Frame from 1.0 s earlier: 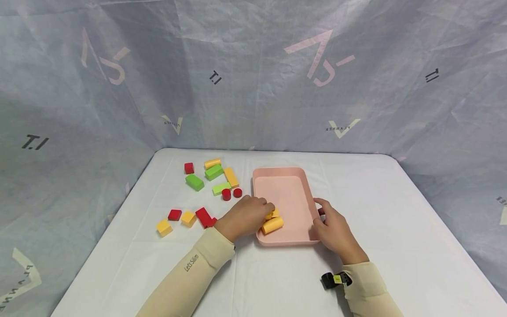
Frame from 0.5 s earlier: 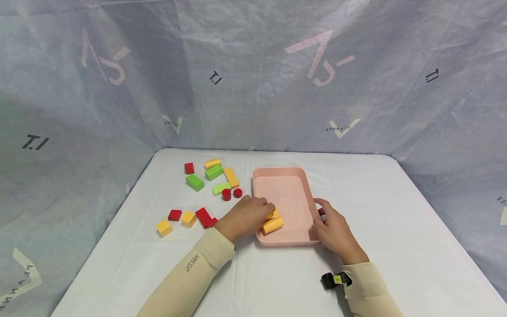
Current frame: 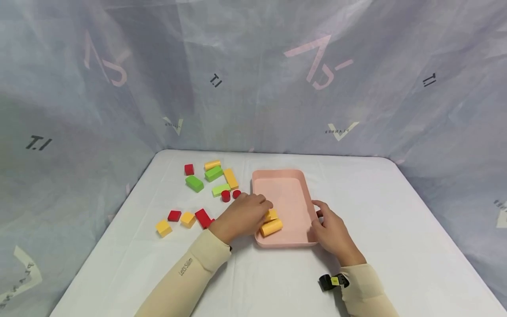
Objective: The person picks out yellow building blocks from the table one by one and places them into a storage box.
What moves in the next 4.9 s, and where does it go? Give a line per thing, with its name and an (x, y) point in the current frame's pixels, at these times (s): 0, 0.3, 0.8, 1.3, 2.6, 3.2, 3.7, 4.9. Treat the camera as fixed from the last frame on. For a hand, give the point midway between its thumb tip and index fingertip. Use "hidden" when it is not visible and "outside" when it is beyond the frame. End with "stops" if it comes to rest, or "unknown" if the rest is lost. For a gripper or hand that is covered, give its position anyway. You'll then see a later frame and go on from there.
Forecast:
yellow cube block: (188, 219) (188, 219) (188, 219) hidden (192, 216) (192, 217) (192, 219) (203, 211)
left hand: (268, 214) (257, 209) (242, 204) (220, 208) (196, 215) (194, 218) (192, 220) (205, 215)

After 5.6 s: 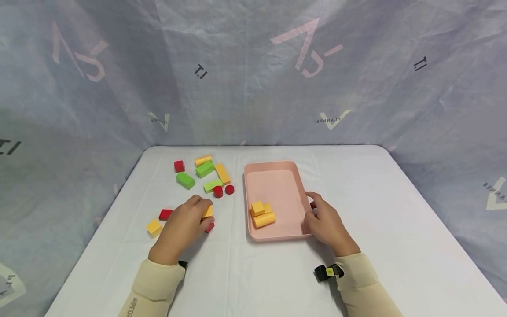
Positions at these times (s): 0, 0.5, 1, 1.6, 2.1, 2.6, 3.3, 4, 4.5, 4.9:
yellow cube block: (208, 212) (219, 213) (227, 215) (239, 219) (243, 220) (252, 223) (259, 226) (260, 230) stops
left hand: (211, 216) (219, 215) (228, 218) (240, 222) (245, 221) (252, 224) (258, 229) (258, 233) (258, 236) (256, 240)

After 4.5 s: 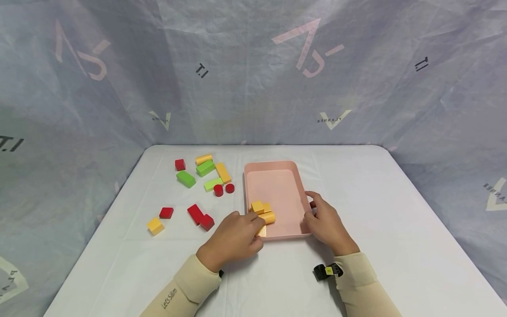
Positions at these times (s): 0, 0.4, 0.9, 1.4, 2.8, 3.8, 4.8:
left hand: (258, 234) (255, 238) (254, 239) (256, 237) (258, 238) (256, 238) (244, 230)

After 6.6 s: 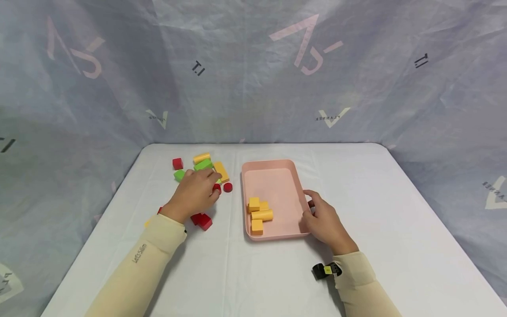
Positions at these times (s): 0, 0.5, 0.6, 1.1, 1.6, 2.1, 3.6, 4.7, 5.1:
left hand: (219, 185) (210, 177) (209, 176) (206, 172) (203, 166) (202, 163) (199, 158) (201, 161) (203, 161)

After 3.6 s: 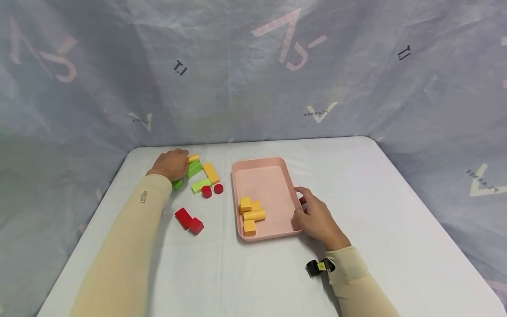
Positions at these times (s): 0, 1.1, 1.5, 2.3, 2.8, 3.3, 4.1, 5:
left hand: (187, 160) (189, 163) (191, 163) (194, 162) (197, 162) (196, 162) (197, 164) (199, 159)

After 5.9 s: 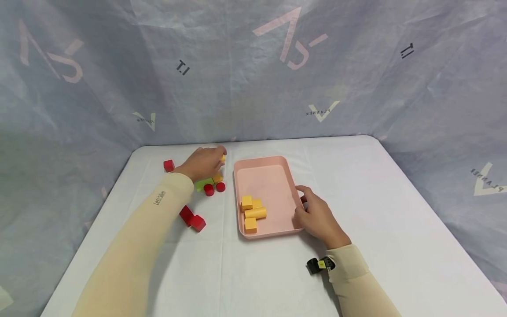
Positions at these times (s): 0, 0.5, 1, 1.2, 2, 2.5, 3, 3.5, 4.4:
yellow cylinder block: (223, 158) (234, 163) (246, 171) (248, 174) (255, 179) (258, 184) (259, 187) (258, 188) (256, 192)
left hand: (226, 161) (237, 168) (250, 175) (251, 178) (258, 184) (262, 188) (261, 192) (260, 193) (259, 197)

